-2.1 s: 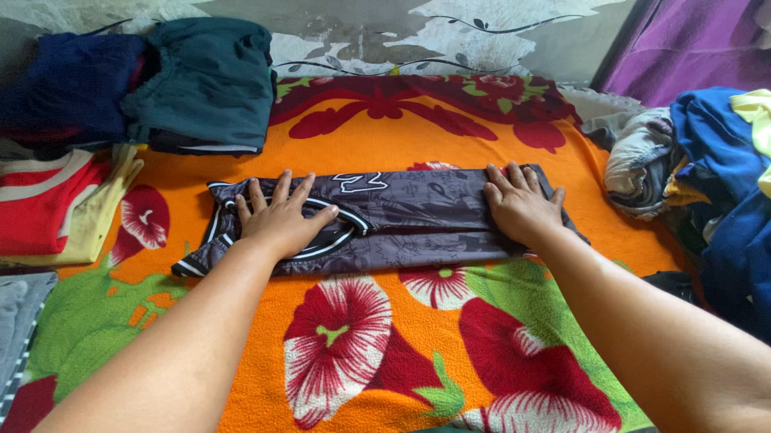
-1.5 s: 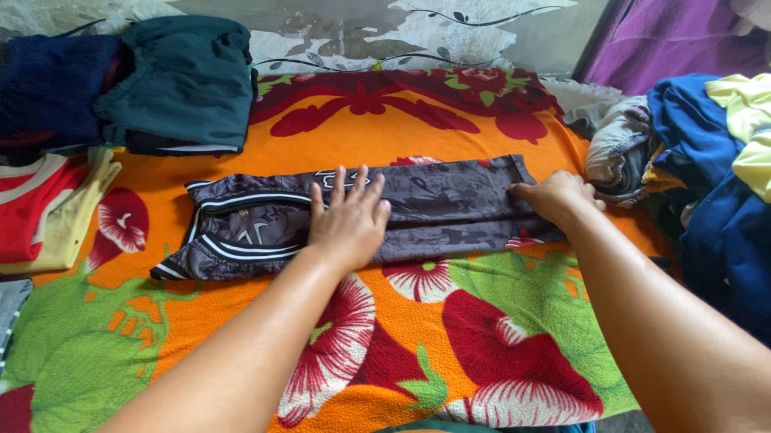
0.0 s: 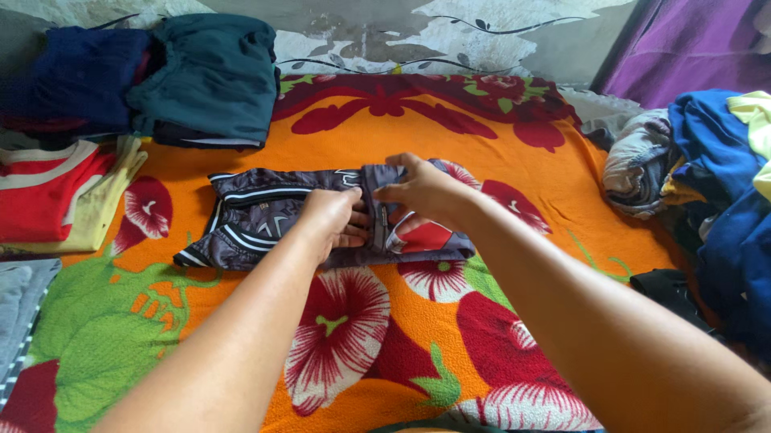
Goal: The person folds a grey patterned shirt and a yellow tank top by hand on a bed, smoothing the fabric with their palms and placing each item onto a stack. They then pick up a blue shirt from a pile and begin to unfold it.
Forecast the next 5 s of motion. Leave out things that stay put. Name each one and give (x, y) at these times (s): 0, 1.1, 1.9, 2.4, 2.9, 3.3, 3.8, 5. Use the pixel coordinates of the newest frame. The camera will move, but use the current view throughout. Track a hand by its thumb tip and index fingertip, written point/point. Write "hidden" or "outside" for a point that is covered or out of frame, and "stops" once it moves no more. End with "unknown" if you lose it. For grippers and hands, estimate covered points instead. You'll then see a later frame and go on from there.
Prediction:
grey patterned shirt: (337, 220) (335, 222) (333, 221) (339, 217) (389, 225) (342, 233) (323, 231) (326, 228)
left hand: (360, 190)/(368, 205) (380, 213)/(367, 179) (379, 210)/(366, 178) (387, 203)/(373, 175) (377, 164)/(376, 167) (259, 182)/(268, 185) (261, 205)/(267, 209) (307, 198)/(302, 176)
right hand: (377, 197)/(386, 167) (410, 211)/(417, 183) (440, 193)/(440, 207) (451, 182)/(445, 180) (487, 158)/(479, 161) (372, 161)/(372, 158) (289, 213)/(300, 189) (336, 216)/(355, 183)

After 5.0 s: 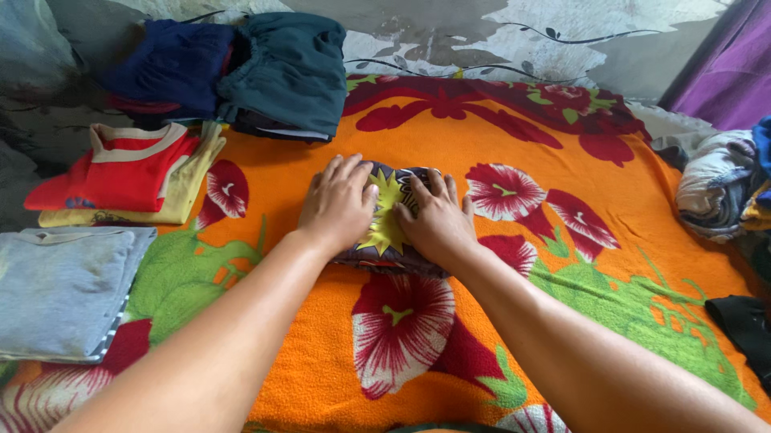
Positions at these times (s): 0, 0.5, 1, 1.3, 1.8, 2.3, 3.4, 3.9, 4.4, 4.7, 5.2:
grey patterned shirt: (385, 219) (387, 220) (390, 221) (382, 219) (391, 222) (393, 219) (474, 111) (445, 204) (440, 222) stops
left hand: (372, 188)/(366, 166) (374, 198)/(366, 166) (375, 208)/(367, 180) (370, 220)/(360, 185) (389, 161)/(390, 160) (408, 179)/(404, 171) (387, 130)/(403, 111) (399, 217)/(375, 191) (391, 193)/(376, 202) (395, 191)/(366, 194) (394, 229)/(362, 223)
right hand: (398, 208)/(416, 177) (398, 206)/(416, 175) (406, 210)/(418, 180) (392, 234)/(406, 197) (455, 227)/(451, 242) (427, 247)/(431, 268) (522, 151)/(531, 136) (504, 214)/(501, 209) (486, 202)/(491, 204) (490, 196)/(492, 206) (482, 225)/(495, 241)

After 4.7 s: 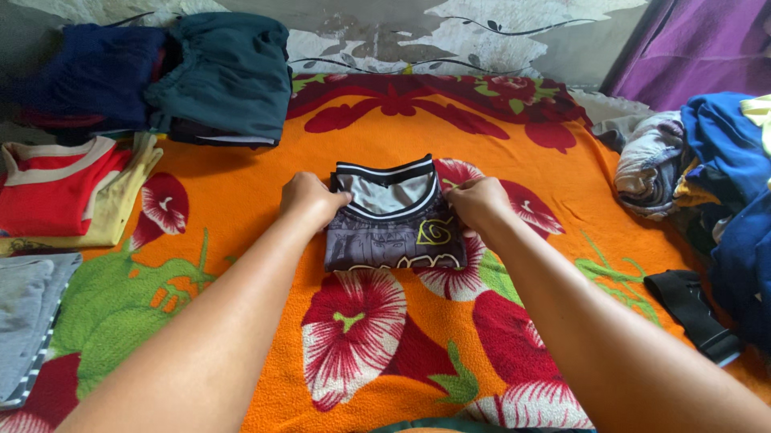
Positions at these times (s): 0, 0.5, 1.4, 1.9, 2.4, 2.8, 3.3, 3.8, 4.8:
grey patterned shirt: (392, 218) (390, 220) (379, 225) (218, 195) (41, 189) (53, 184) (41, 182) (49, 171) (49, 171)
left hand: (350, 193)/(322, 197) (349, 232)/(318, 228) (331, 231)/(336, 223) (169, 197)/(176, 174) outside outside outside (175, 134)/(160, 97) (648, 227)/(676, 177)
right hand: (444, 192)/(448, 202) (438, 221)/(452, 236) (425, 217)/(422, 212) (277, 184)/(269, 170) (104, 173)/(104, 154) (97, 173)/(100, 164) (101, 165)/(123, 186) (251, 163)/(249, 169) outside

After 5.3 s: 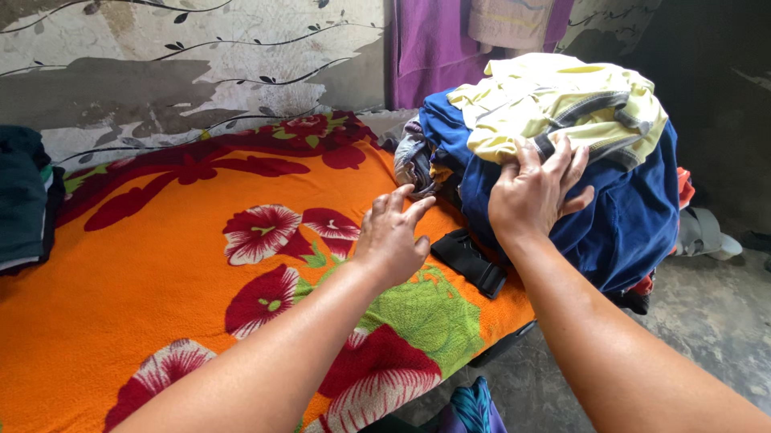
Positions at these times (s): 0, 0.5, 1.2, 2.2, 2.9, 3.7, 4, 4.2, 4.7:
yellow tank top: (557, 108) (508, 112) (246, 241) (157, 264) (172, 260) (153, 274) (142, 258) (128, 278) (171, 268)
left hand: (424, 238)/(429, 194) (381, 212)/(376, 175) (221, 217)/(237, 216) (122, 279)/(119, 268) (105, 270)/(67, 234) (69, 256)/(90, 239) (37, 281)/(32, 251) (10, 274)/(8, 250) (58, 329)/(47, 311)
right hand: (507, 164)/(514, 143) (472, 140)/(456, 124) (334, 143)/(301, 140) (170, 319)/(192, 254) (187, 201)/(176, 213) (188, 242)/(190, 246) (188, 205)/(171, 223) (172, 267)/(184, 263) (218, 196)/(190, 211)

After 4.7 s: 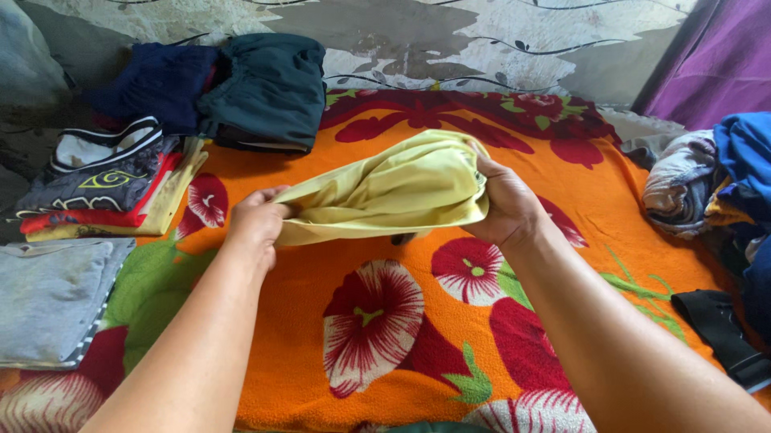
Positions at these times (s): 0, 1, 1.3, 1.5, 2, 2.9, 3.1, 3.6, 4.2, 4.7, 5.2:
yellow tank top: (392, 190) (408, 208) (413, 202) (413, 178) (401, 201) (395, 194) (401, 187) (427, 180) (420, 206) (426, 194) (431, 199)
left hand: (295, 204)/(290, 187) (397, 186)/(406, 181) (347, 151)/(353, 149) (284, 132)/(287, 128) (298, 170)/(292, 177) (346, 190)/(332, 176) (308, 166)/(305, 166) (271, 133)/(269, 128) (325, 187)/(328, 192) (331, 146)/(332, 155) (355, 154)/(346, 163)
right hand: (472, 140)/(436, 146) (458, 161)/(422, 157) (484, 161)/(454, 155) (521, 163)/(495, 152) (508, 168)/(482, 193) (453, 196)/(429, 199) (506, 177)/(476, 173) (575, 146)/(542, 145) (521, 203)/(522, 214) (556, 169)/(547, 173) (586, 157)/(579, 149)

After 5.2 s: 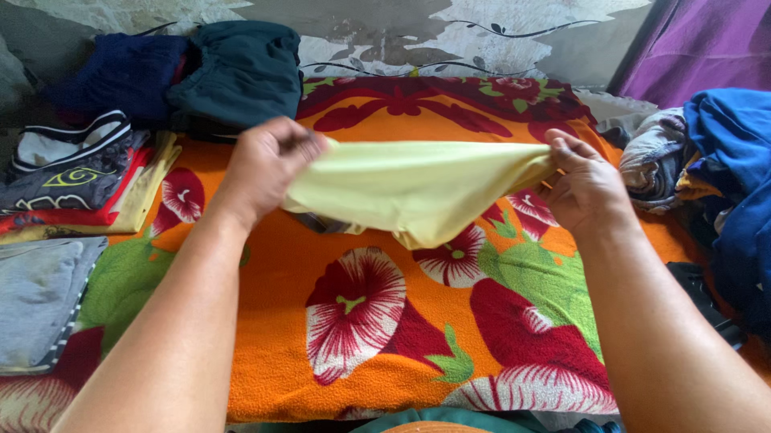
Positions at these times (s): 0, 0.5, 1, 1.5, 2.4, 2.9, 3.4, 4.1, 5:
yellow tank top: (410, 188) (393, 201) (410, 199) (400, 198) (410, 196) (440, 240) (415, 257) (413, 250) (410, 242)
left hand: (328, 144)/(320, 154) (287, 232)/(256, 212) (323, 180)/(293, 192) (315, 156)/(305, 140) (327, 170)/(330, 180) (317, 54)/(292, 37) (354, 138)/(344, 140) (357, 133)/(359, 118) (291, 130)/(286, 137)
right hand: (561, 139)/(554, 132) (569, 142)/(563, 137) (551, 157)/(543, 149) (536, 168)/(533, 151) (571, 143)/(559, 151) (595, 95)/(583, 102) (534, 123)/(537, 131) (494, 139)/(497, 107) (452, 161)/(466, 133)

